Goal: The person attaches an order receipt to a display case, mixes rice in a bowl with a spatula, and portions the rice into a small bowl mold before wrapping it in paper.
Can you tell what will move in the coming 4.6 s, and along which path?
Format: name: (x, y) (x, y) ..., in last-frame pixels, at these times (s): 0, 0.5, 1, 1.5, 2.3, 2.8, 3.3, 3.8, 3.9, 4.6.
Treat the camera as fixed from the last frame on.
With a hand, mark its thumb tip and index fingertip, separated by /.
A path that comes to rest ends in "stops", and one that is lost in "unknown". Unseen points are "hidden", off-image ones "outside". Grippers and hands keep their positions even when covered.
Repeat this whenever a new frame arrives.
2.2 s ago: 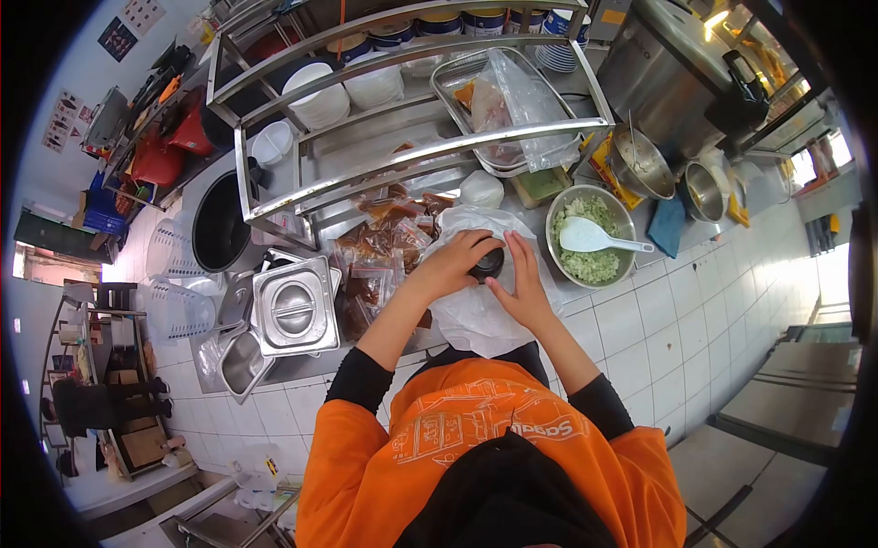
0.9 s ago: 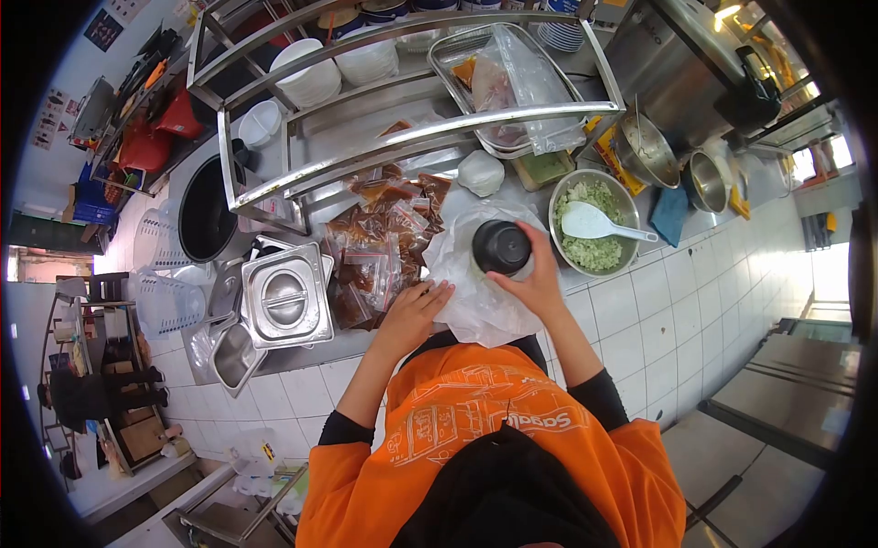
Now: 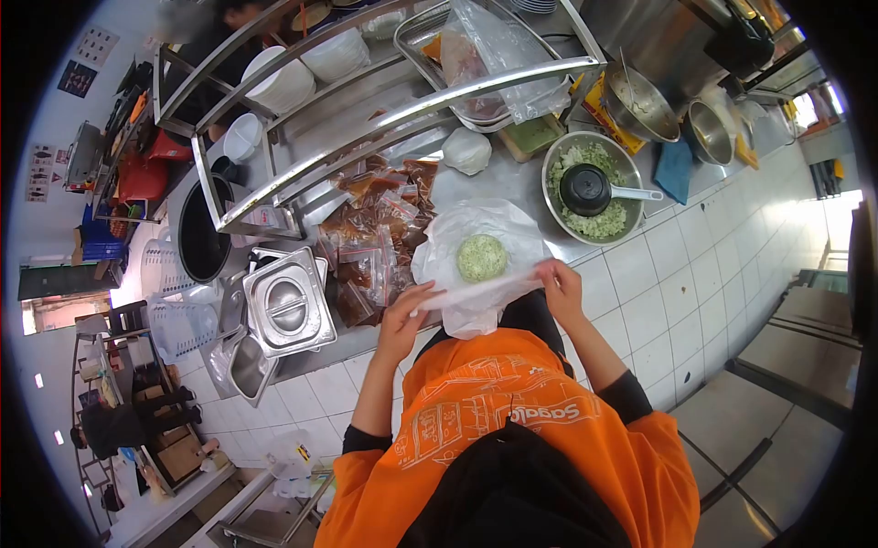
white wrapping paper with molded rice: (481, 258) (473, 259) (475, 271) (477, 273) (479, 254) (477, 244) (476, 245) (441, 247) (440, 246) (514, 249)
left hand: (423, 309)/(432, 293) (443, 291)/(444, 260) (483, 292)/(482, 258) (484, 293)/(491, 272) (448, 262)/(451, 242) (450, 255)/(449, 234) (456, 271)/(450, 256) (477, 287)/(436, 258) (472, 293)/(426, 263) (449, 285)/(448, 245)
right hand: (538, 272)/(535, 271) (496, 233)/(500, 214) (475, 244)/(466, 235) (495, 283)/(485, 262) (504, 245)/(493, 226) (503, 240)/(491, 222) (493, 269)/(500, 233) (433, 275)/(456, 222) (440, 280)/(466, 220) (528, 256)/(517, 216)

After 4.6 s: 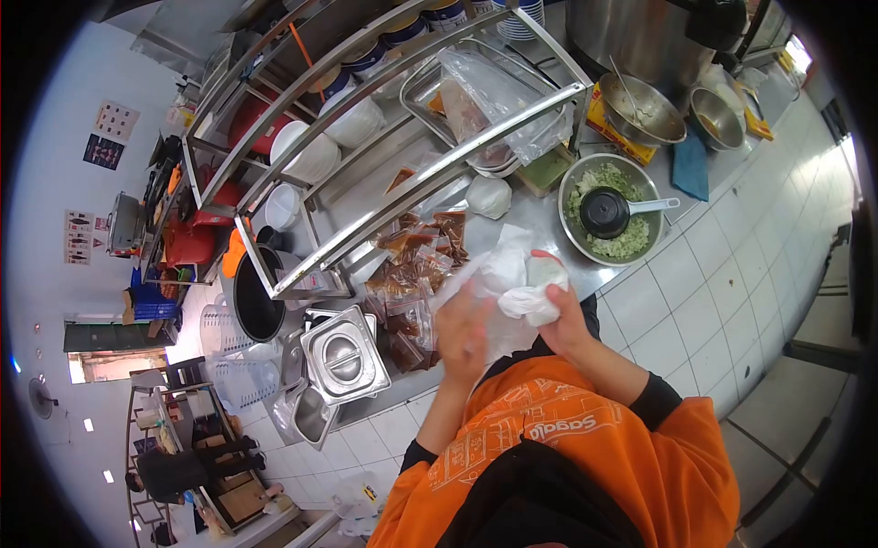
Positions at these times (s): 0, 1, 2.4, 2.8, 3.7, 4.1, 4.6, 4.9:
small black bowl mold: (605, 212) (605, 212) (571, 213) (577, 206) (574, 198) (570, 195) (592, 228) (609, 199)
white plastic rice spatula: (642, 207) (642, 207) (631, 186) (655, 158) (636, 191) (621, 203) (648, 181) (630, 184)
white wrapping paper with molded rice: (535, 288) (543, 266) (516, 211) stops
left hand: (484, 327)/(476, 293) (531, 306)/(512, 267) (604, 212)/(553, 186) (599, 205)/(557, 187) (588, 202)/(562, 193) (583, 206)/(556, 195) (628, 241)/(577, 202) (644, 206)/(583, 192)
right hand: (547, 293)/(536, 255) (523, 282)/(551, 236) (662, 186)/(661, 168) (671, 176)/(665, 168) (655, 183)/(656, 184) (636, 204)/(633, 203) (667, 178)/(668, 176) (668, 191)/(676, 182)

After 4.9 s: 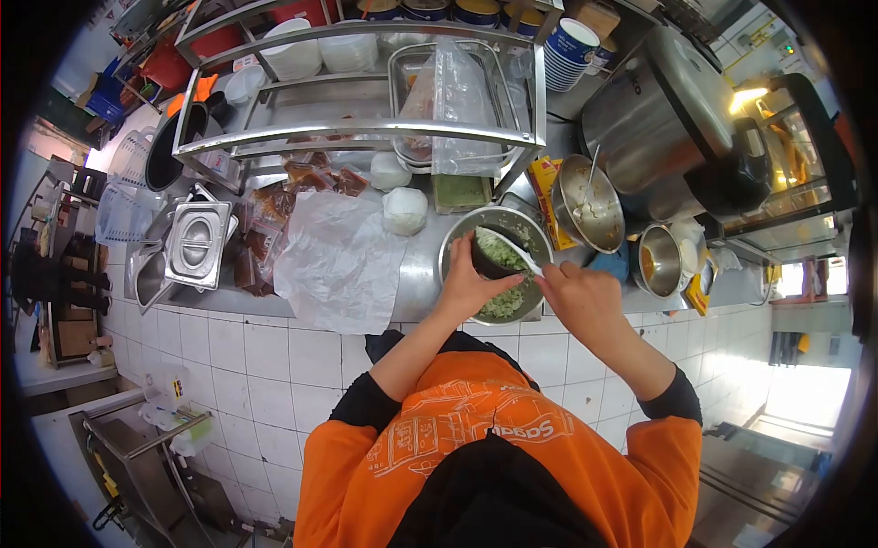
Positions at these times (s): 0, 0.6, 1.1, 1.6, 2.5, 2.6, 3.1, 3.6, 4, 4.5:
small black bowl mold: (497, 255) (465, 249) (473, 231) (487, 236) (450, 231) (449, 244) (498, 259) (482, 262) (474, 259) (453, 242)
white plastic rice spatula: (517, 252) (510, 310) (489, 277) (541, 271) (517, 286) (525, 283) (511, 266) (496, 266) (495, 264) (477, 289)
left hand: (518, 279)/(473, 232) (483, 279)/(452, 224) (487, 260)/(468, 225) (500, 262)/(476, 225) (470, 252)/(426, 214) (458, 268)/(420, 219) (500, 287)/(483, 230) (482, 294)/(473, 230) (485, 294)/(463, 231) (473, 274)/(433, 221)
right hand: (546, 281)/(560, 279) (538, 326)/(545, 319) (516, 307)/(514, 303) (560, 280)/(563, 278) (523, 300)/(520, 302) (533, 297)/(530, 299) (521, 309)/(529, 309) (522, 289)/(524, 286) (521, 288)/(526, 278) (501, 314)/(498, 303)

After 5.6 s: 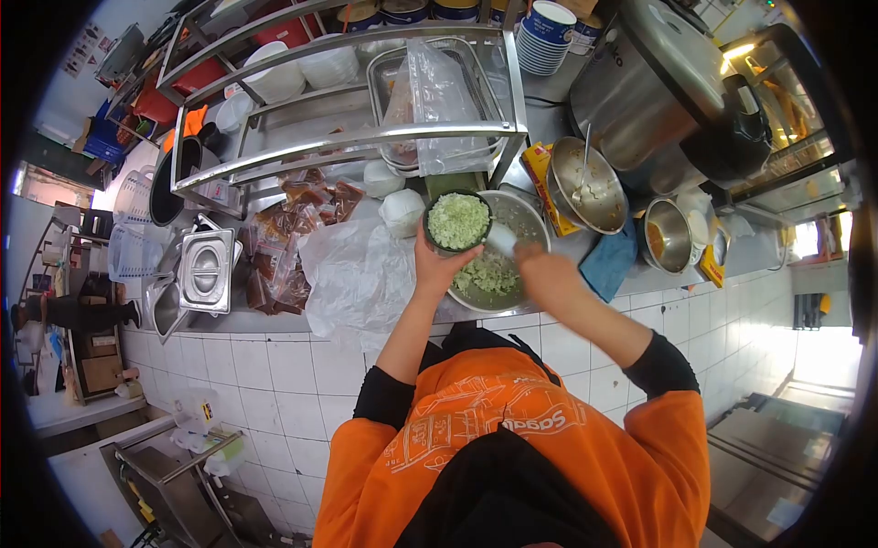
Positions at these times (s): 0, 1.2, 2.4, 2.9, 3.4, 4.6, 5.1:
small black bowl mold: (457, 222) (453, 245) (472, 262) (463, 267) (469, 268) (425, 237) (342, 290)
white plastic rice spatula: (505, 241) (527, 276) (494, 268) (484, 269) (494, 273) (518, 265) (520, 289)
left hand: (482, 248)/(440, 207) (482, 265)/(425, 226) (482, 295)/(466, 232) (479, 303)/(456, 237) (479, 305)/(467, 237) (454, 271)/(398, 210) (366, 315)/(322, 275)
right hand: (530, 274)/(527, 264) (543, 294)/(526, 297) (516, 292)/(527, 288) (508, 292)/(517, 285) (521, 294)/(529, 280) (532, 281)/(550, 263) (446, 282)/(446, 263)

